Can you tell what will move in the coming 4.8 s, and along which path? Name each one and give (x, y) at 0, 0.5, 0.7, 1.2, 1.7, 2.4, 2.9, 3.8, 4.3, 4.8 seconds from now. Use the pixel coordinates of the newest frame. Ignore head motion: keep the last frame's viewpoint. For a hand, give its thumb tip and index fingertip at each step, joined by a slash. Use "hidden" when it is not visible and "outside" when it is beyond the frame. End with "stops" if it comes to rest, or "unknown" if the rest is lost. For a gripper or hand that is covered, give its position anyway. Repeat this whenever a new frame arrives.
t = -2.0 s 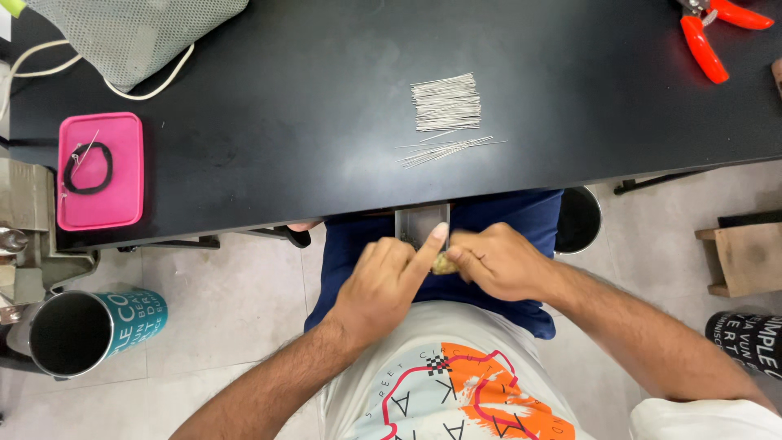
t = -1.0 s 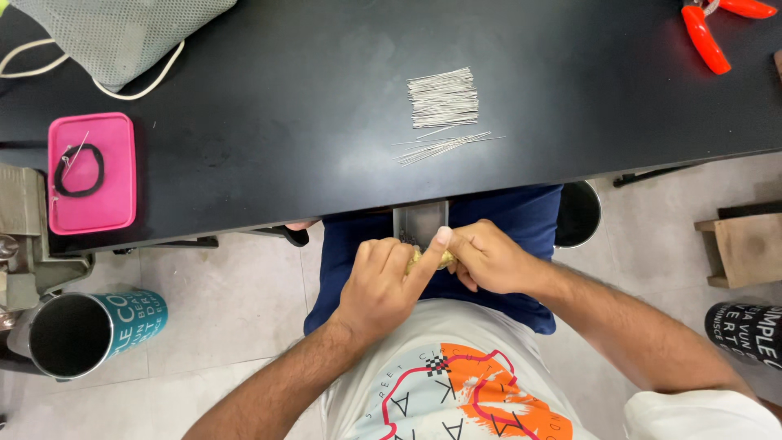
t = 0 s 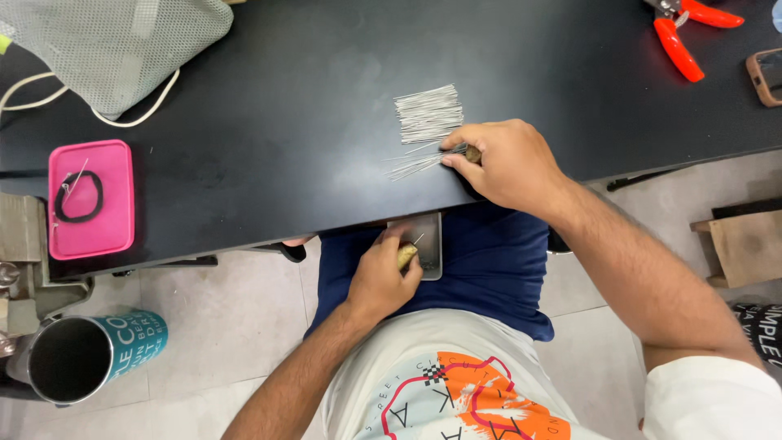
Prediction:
yellow-handled coiling tool with metal pin: (406, 254) (395, 274) (400, 280) (392, 266) (401, 258) (404, 306) (404, 302) (399, 285) (410, 291) hidden
short yellowish winding handle: (472, 154) (466, 158) (457, 155) (480, 188) (472, 239) hidden hidden (453, 275) (447, 293) (438, 282)
thin silver wire: hidden hidden hidden (446, 217) (426, 233) (445, 275) (437, 305) (425, 270) (425, 277) (424, 283)
left hand: (412, 256)/(404, 219) (408, 276)/(408, 242) (413, 281)/(412, 247) (432, 256)/(422, 230) (432, 245)/(429, 245) (418, 318)/(422, 293) (422, 312)/(422, 293) (419, 292)/(418, 271) (425, 298)/(422, 277) (413, 284)/(427, 269)
right hand: (453, 159)/(445, 143) (444, 160)/(440, 148) (438, 158)/(438, 153) (440, 188)/(441, 186) (427, 240)/(427, 240) (440, 290)/(443, 298) (437, 291)/(444, 293) (455, 288)/(460, 262) (441, 310)/(448, 286) (424, 320)/(427, 256)

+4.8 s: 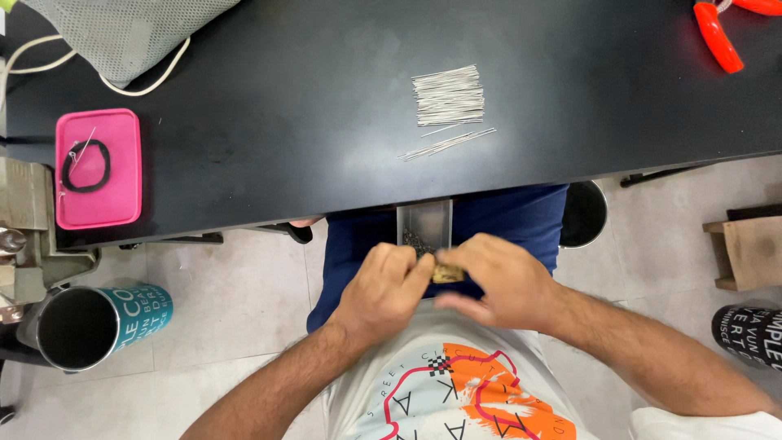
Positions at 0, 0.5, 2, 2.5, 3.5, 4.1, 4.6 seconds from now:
yellow-handled coiling tool with metal pin: hidden hidden (422, 266) (416, 244) (408, 301) (401, 283) (405, 272)
short yellowish winding handle: (447, 271) (447, 262) (463, 242) (500, 159) hidden (486, 244) (467, 264)
thin silver wire: hidden hidden hidden hidden (456, 265) (439, 251) (434, 259)
left hand: (423, 272)/(437, 257) (418, 261)/(432, 248) (438, 268)/(428, 237) (428, 247)/(426, 215) (419, 316)/(430, 288) (421, 299)/(423, 272) (422, 278)/(423, 258)
right hand: (432, 309)/(437, 245) (438, 300)/(438, 248) (453, 253)/(450, 234) (477, 166)/(470, 150) (455, 289)/(441, 290) (456, 275)/(443, 241) (467, 279)/(478, 260)

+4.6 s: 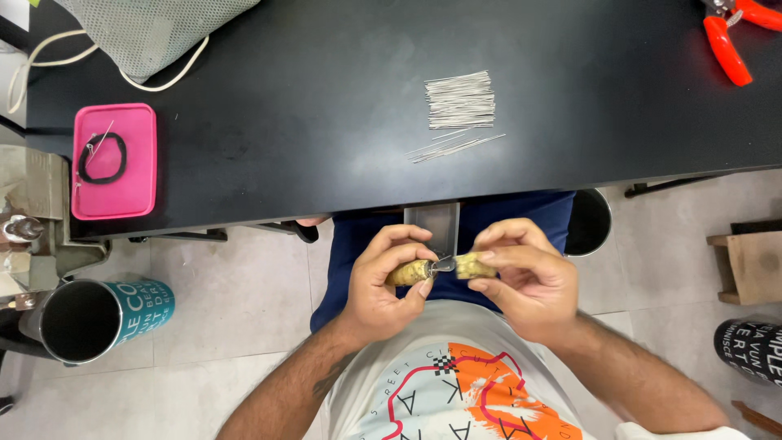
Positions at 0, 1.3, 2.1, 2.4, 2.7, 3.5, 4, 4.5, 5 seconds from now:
yellow-handled coiling tool with metal pin: (412, 271) hidden hidden hidden hidden hidden (412, 260) (403, 294) (407, 294)
short yellowish winding handle: (473, 265) (456, 269) (453, 261) (457, 263) (453, 264) (516, 205) (484, 143) (490, 175) (496, 209)
left hand: (429, 277)/(430, 258) (424, 263)/(451, 237) (422, 258)/(436, 247) (426, 264)/(450, 242) (421, 254)/(443, 233) (430, 248)/(435, 234) (426, 262)/(427, 241) (410, 298)/(421, 274) (414, 309)/(427, 281)
right hand: (473, 281)/(485, 262) (454, 263)/(466, 265) (444, 284)/(448, 238) (457, 245)/(469, 281) (451, 257)/(457, 254) (521, 218)/(490, 200) (466, 145)/(471, 143) (466, 248)/(464, 250) (464, 264)/(458, 264)

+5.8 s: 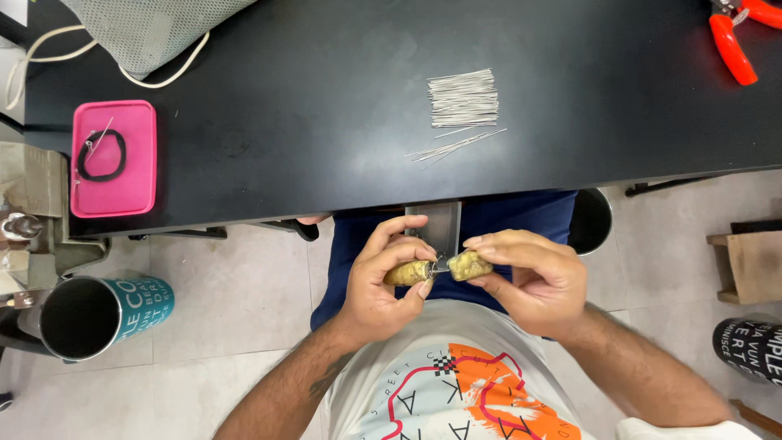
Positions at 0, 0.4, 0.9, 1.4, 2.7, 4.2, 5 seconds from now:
yellow-handled coiling tool with metal pin: (409, 273) (423, 279) hidden hidden (428, 259) (407, 277) (410, 284)
short yellowish winding handle: (469, 264) (459, 282) (464, 278) (458, 272) (458, 264) (506, 187) (498, 246)
left hand: (432, 279)/(429, 259) (442, 291)/(443, 267) (433, 277)/(450, 272) (423, 265)/(457, 244) (433, 257)/(452, 236) (413, 273)/(421, 250) (428, 300)/(436, 277)
right hand: (471, 278)/(482, 250) (471, 290)/(465, 290) (463, 242)/(479, 302) (458, 249)/(474, 289) (455, 241)/(466, 280) (467, 181)/(469, 181) (469, 263)/(461, 254)

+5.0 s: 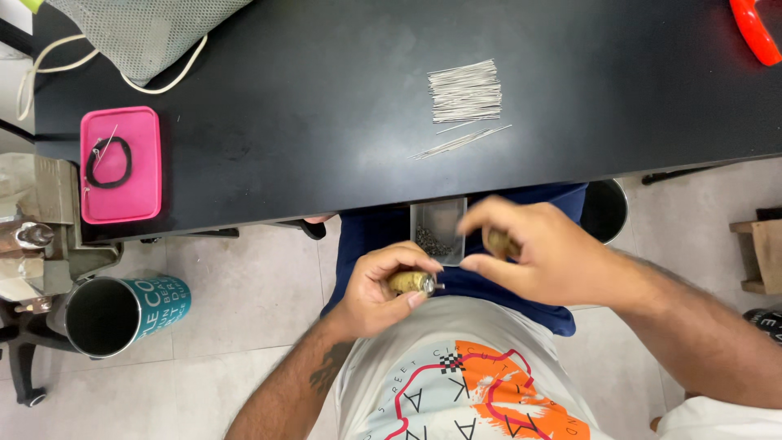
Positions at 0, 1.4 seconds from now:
yellow-handled coiling tool with metal pin: (412, 282) (435, 275)
short yellowish winding handle: (500, 242) (474, 272)
left hand: (430, 298)/(438, 274) (441, 281)/(456, 276)
right hand: (471, 261)/(462, 251) (476, 229)/(498, 294)

